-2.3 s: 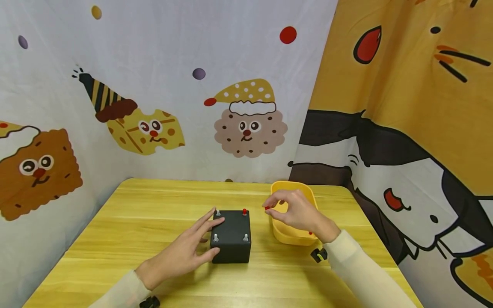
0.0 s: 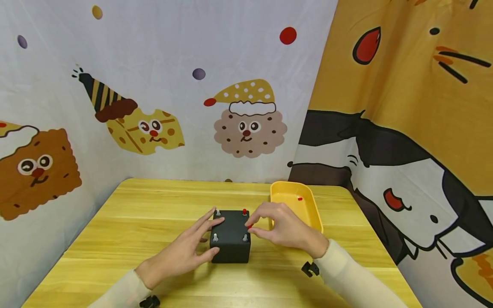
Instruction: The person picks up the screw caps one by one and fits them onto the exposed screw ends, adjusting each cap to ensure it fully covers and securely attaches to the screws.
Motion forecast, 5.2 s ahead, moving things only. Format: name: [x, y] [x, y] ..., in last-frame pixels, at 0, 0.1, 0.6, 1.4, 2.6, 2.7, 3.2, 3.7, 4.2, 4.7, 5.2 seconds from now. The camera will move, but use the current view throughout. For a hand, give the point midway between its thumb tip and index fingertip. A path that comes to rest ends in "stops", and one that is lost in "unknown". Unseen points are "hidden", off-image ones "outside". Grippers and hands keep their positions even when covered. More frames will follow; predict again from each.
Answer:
small red screw cap: [250, 227] [250, 227] [247, 231] [247, 233] [246, 234] stops
right hand: [250, 231] [250, 232] [246, 236] [246, 238] [244, 239] [244, 240] [245, 241] [245, 243] [246, 242] [247, 239] [251, 232]

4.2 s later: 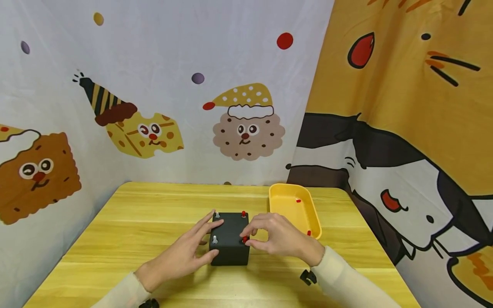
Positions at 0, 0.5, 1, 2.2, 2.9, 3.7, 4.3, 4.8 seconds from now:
right hand: [245, 243] [246, 241] [250, 233] [269, 210] [280, 203] [290, 200] [296, 202] [302, 219]

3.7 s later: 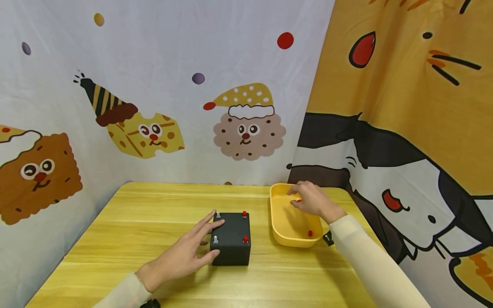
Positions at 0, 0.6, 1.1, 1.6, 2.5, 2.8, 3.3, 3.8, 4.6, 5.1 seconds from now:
small red screw cap: [310, 233] [310, 233] [310, 233] [310, 233] hidden hidden hidden [294, 218] [294, 210] [294, 206]
right hand: [291, 200] [297, 202] [303, 219] [306, 227] [310, 227] [311, 227] [306, 226] [298, 222] [293, 215] [292, 209]

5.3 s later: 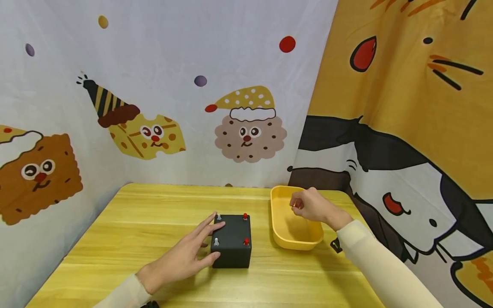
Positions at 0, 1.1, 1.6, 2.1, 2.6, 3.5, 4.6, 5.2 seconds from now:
small red screw cap: [294, 206] [291, 201] [287, 203] [284, 204] [281, 207] [276, 210] [265, 212] [260, 215]
right hand: [294, 209] [291, 205] [286, 206] [283, 207] [280, 208] [274, 212] [264, 216] [258, 219]

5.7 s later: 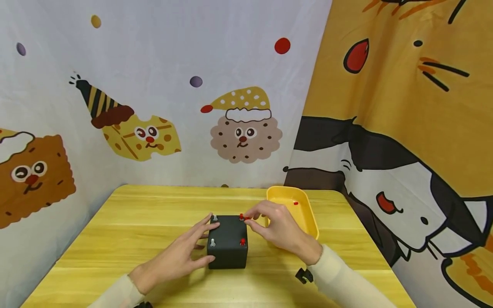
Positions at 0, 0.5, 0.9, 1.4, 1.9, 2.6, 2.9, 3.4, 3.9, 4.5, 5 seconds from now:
small red screw cap: [246, 218] [238, 223] [231, 225] [223, 228] [219, 232] [214, 238] [213, 238] [213, 239] stops
right hand: [245, 222] [235, 226] [229, 228] [222, 232] [218, 236] [214, 241] [213, 242] [213, 242] [212, 244] stops

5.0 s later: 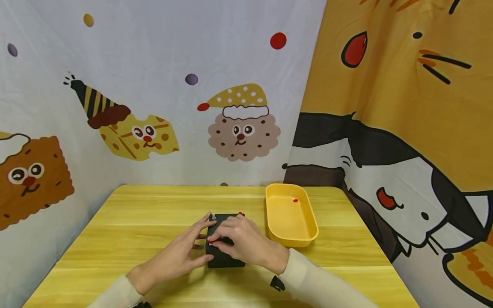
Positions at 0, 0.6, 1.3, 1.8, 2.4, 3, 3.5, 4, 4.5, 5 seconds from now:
right hand: [212, 245] [212, 244] [215, 242] [217, 239] [223, 232] [235, 222] [246, 217] [256, 210] [262, 205] [268, 199]

